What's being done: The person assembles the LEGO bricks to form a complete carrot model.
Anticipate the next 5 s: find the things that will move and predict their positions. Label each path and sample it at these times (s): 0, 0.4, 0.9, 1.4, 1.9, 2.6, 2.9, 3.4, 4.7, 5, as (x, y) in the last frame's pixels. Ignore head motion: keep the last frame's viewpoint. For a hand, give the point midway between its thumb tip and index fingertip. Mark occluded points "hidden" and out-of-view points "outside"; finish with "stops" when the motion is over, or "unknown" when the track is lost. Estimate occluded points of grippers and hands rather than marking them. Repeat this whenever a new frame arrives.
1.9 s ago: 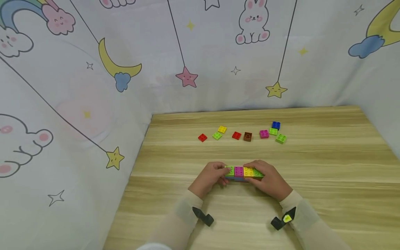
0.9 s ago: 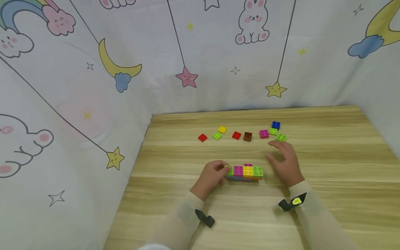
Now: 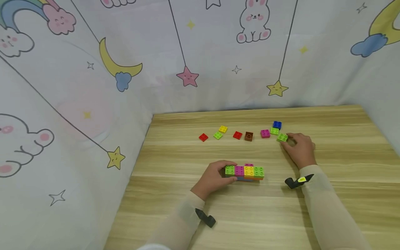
lime green square brick: (283, 138) (280, 139) (258, 163) (255, 169) stops
right hand: (279, 137) (275, 140) (253, 163) (249, 170) (250, 171) (249, 171) (248, 170) (248, 171) (259, 134) (259, 136)

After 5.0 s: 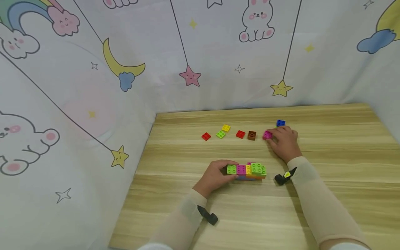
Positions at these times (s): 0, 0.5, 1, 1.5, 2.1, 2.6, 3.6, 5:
magenta square brick: (267, 135) (260, 147) (247, 166) (246, 168) stops
brown square brick: (252, 135) (252, 135) (252, 135) (252, 135) (252, 135) (252, 135) (252, 135) (241, 135)
left hand: (235, 170) (235, 169) (235, 169) (235, 169) (235, 169) (235, 169) (238, 142) (240, 136)
right hand: (262, 135) (256, 148) (241, 167) (241, 169) (240, 170) (240, 169) (245, 170) (245, 171)

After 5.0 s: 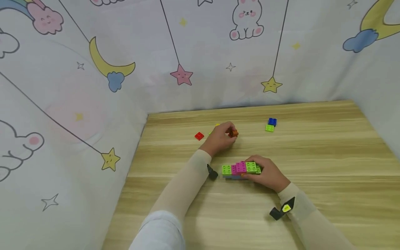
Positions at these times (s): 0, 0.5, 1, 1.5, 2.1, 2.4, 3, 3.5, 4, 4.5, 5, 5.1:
brown square brick: (234, 133) (226, 150) (230, 165) stops
magenta square brick: hidden hidden hidden hidden hidden (239, 159) (239, 159) (239, 159) (238, 158) (249, 150) (244, 162) (244, 162)
left hand: (233, 135) (225, 149) (227, 166) stops
right hand: (239, 169) (238, 169) (238, 168) (239, 168) (239, 168) (238, 168) (243, 159) (238, 156) (233, 160) (244, 152) (239, 164) (239, 164)

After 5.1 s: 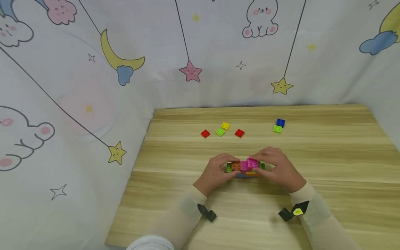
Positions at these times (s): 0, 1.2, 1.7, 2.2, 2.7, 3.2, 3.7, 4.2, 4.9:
blue square brick: (280, 123) (280, 123) (280, 123) (280, 123) (280, 123) (280, 121) (282, 122) (273, 134) (242, 163)
right hand: (247, 164) (247, 165) (246, 165) (254, 156) (278, 128) (275, 121) (278, 121) (269, 135) (238, 166)

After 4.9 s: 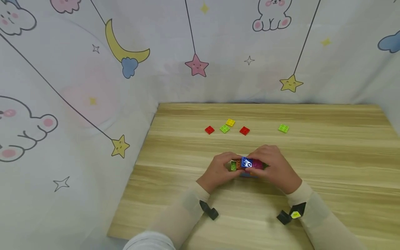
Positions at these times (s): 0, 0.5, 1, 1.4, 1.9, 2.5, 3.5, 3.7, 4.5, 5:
red flat square brick: (209, 130) (209, 130) (209, 130) (209, 130) (209, 130) (209, 130) (236, 152) (242, 160) stops
left hand: (240, 165) (240, 165) (240, 165) (241, 164) (241, 165) (207, 128) (231, 150) (237, 159) (238, 163) (240, 161)

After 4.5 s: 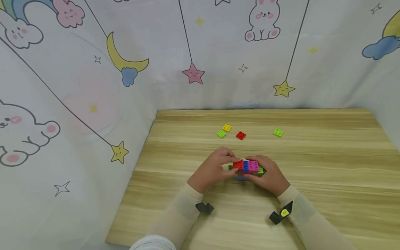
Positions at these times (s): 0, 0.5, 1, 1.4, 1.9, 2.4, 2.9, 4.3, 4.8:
lime green flat square brick: (278, 133) (278, 133) (278, 133) (278, 133) (278, 134) (268, 146) (259, 161) stops
left hand: (234, 166) (236, 164) (237, 163) (236, 170) (236, 170) (236, 169) (236, 169) (235, 166) (216, 136)
right hand: (240, 167) (241, 167) (262, 145) (273, 133) (272, 134) (263, 147) (254, 165) (251, 166) (249, 164)

